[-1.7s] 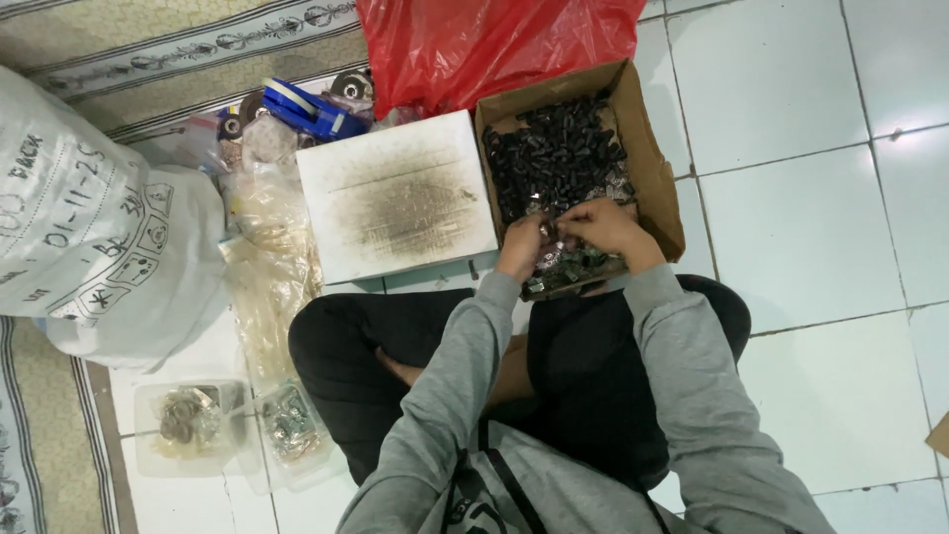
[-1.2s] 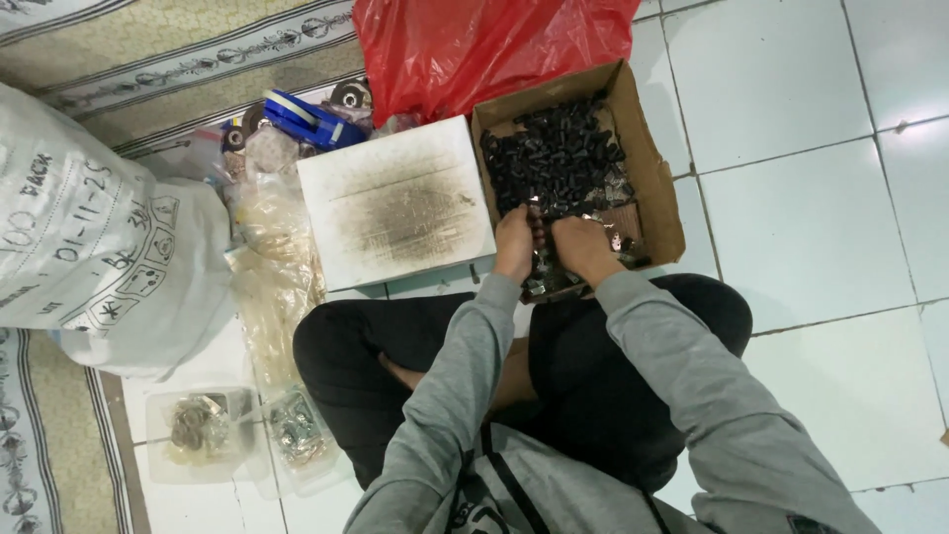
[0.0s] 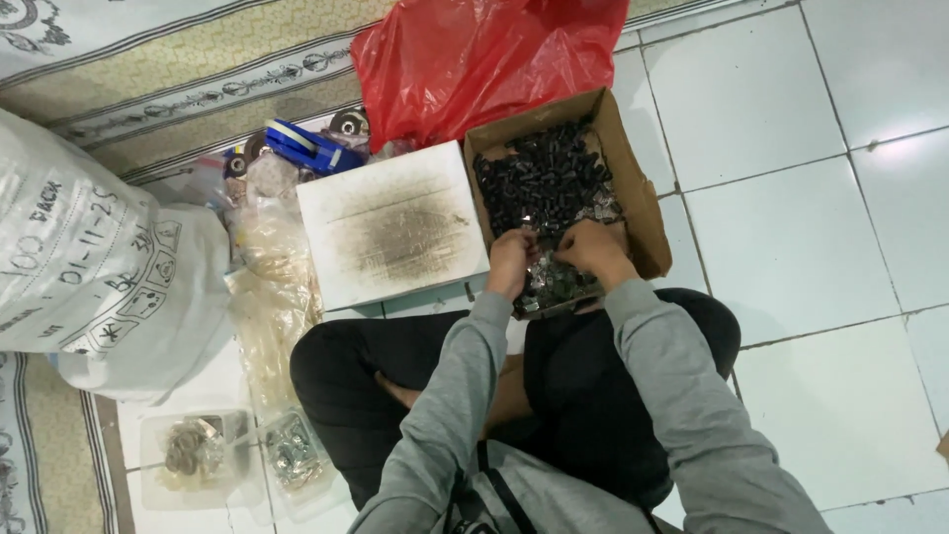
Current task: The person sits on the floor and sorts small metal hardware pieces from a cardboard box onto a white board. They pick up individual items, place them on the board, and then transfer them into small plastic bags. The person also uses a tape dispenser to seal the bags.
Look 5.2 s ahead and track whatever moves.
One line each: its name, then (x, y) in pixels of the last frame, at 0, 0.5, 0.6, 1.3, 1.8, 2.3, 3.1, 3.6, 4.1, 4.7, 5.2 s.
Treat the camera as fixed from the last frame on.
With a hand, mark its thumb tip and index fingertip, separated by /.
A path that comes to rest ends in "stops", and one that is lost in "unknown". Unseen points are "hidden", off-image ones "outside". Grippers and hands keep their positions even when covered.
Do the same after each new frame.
right hand: (553, 254)/(562, 254) (560, 245)/(555, 243) (560, 252)/(552, 236) (554, 245)/(557, 242) (606, 204)/(645, 180) (598, 208)/(605, 211) (580, 234)/(578, 229) (575, 246)/(582, 225) (577, 235)/(580, 228) (555, 228)/(555, 230) (565, 253)/(574, 245)

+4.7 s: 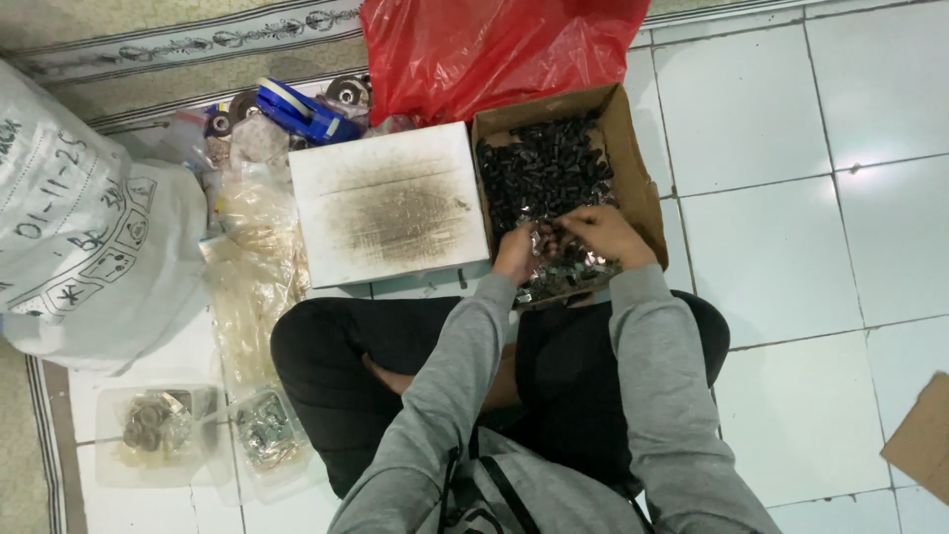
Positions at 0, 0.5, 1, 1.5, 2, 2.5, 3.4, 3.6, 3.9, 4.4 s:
right hand: (562, 221)/(561, 223) (565, 246)/(574, 239) (564, 219)/(568, 228) (608, 241)/(610, 246) (567, 252)/(580, 246) (601, 247)/(609, 251) (596, 249)/(602, 256) (596, 241)/(610, 252) (592, 245)/(600, 245) (580, 247)/(582, 236)

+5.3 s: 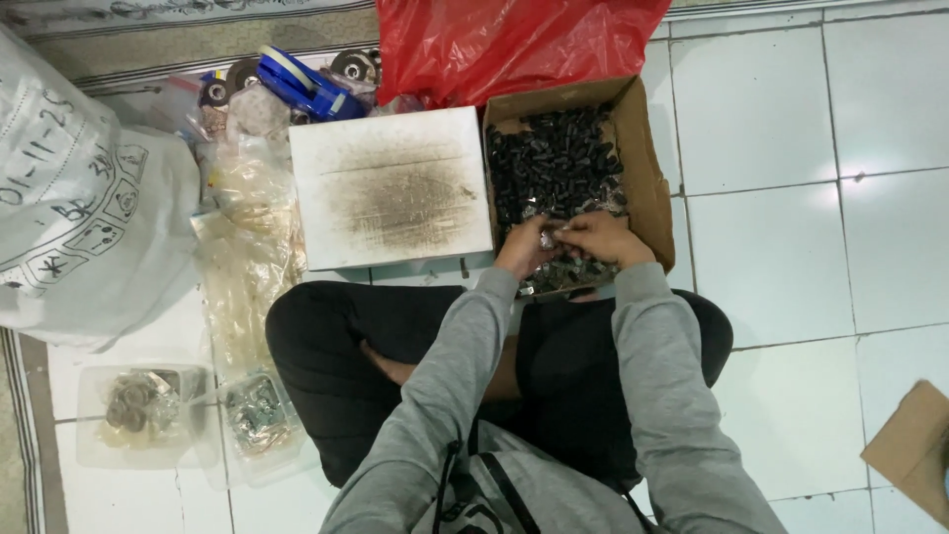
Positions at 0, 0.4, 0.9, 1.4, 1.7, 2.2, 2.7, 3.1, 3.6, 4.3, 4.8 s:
bunch of silver metal clips: (546, 237) (539, 232) (540, 236) (541, 235) (541, 234) (542, 235) (544, 239) (536, 234) (541, 238) (528, 225) (526, 224)
left hand: (549, 214)/(559, 224) (536, 211)/(554, 220) (536, 213)/(551, 222) (537, 211)/(551, 219) (540, 215)/(550, 221) (541, 215)/(550, 222) (543, 218)/(558, 226) (536, 219)/(549, 221) (544, 223)/(551, 225) (524, 207)/(539, 208) (517, 207)/(535, 204)
right hand: (556, 235)/(562, 239) (584, 252)/(595, 248) (594, 242)/(593, 252) (590, 246)/(594, 241) (581, 242)/(580, 249) (581, 247)/(585, 236) (584, 232)/(587, 218) (578, 245)/(570, 241) (580, 243)/(591, 238) (562, 242)/(560, 232) (556, 237)/(555, 216)

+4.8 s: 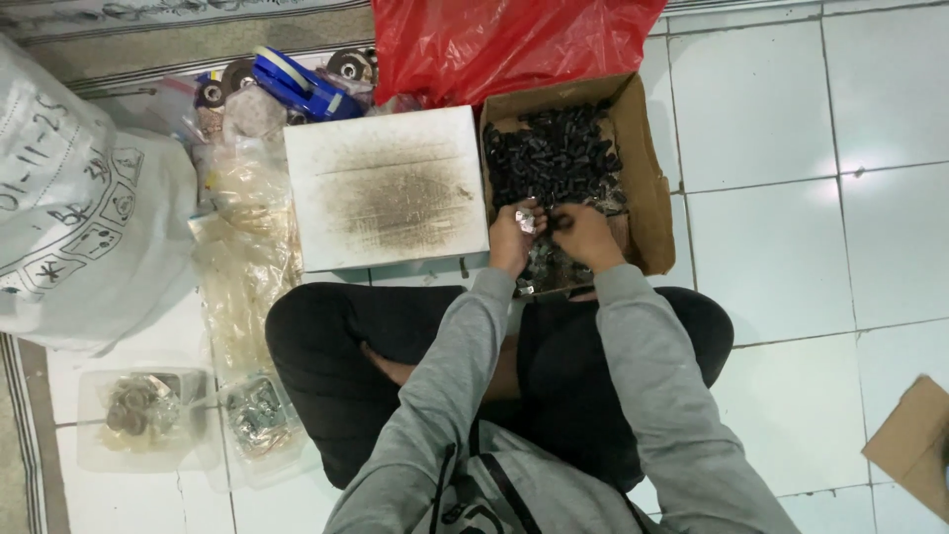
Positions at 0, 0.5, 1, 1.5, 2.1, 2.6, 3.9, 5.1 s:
bunch of silver metal clips: (526, 221) (543, 213) (472, 196) (416, 190) (413, 206) (404, 205) stops
small dark hardware piece: (464, 267) (464, 267) (464, 267) (464, 267) (464, 267) (464, 267) (504, 306) hidden
left hand: (518, 203)/(536, 201) (543, 212)/(544, 205) (463, 205)/(461, 196) (382, 200)/(385, 178) (379, 251)/(385, 219) (388, 320)/(384, 302) (460, 305)/(458, 281) (479, 283)/(484, 267)
right hand: (557, 233)/(556, 213) (545, 229)/(547, 210) (462, 210)/(473, 195) (431, 201)/(418, 178) (440, 230)/(424, 205) (455, 333)/(455, 329) (504, 345)/(499, 327) (561, 248)/(561, 242)

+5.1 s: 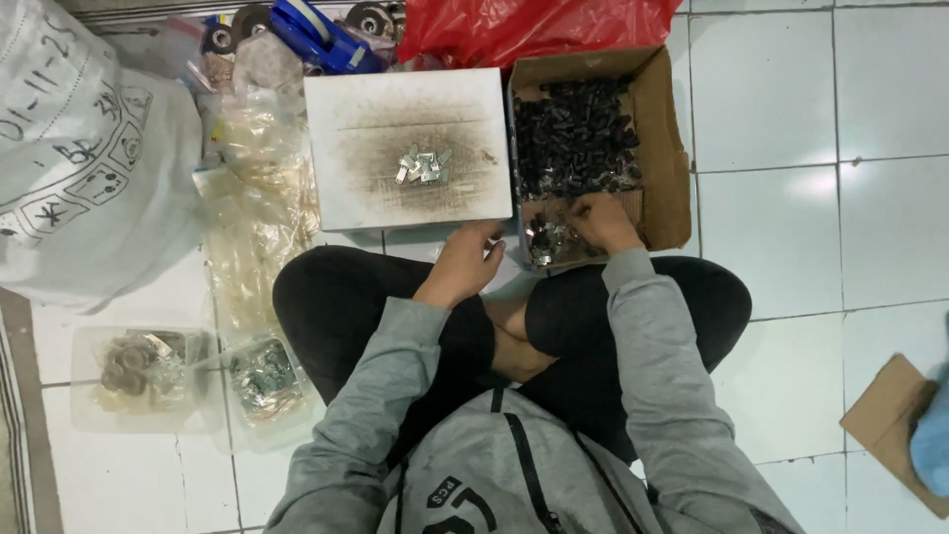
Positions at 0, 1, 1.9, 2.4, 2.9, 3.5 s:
small bunch of silver metal clips: hidden (582, 207) (557, 188) (574, 196) (576, 195) (569, 193)
left hand: (502, 243)/(507, 228) (584, 207)/(582, 202) (556, 183)/(566, 177) (574, 177)/(576, 181) (571, 190)/(576, 185) (574, 192)/(572, 191)
right hand: (574, 217)/(574, 212) (584, 208)/(588, 204) (581, 217)/(581, 200) (582, 197)/(586, 193) (587, 196)/(587, 189) (578, 205)/(575, 196)

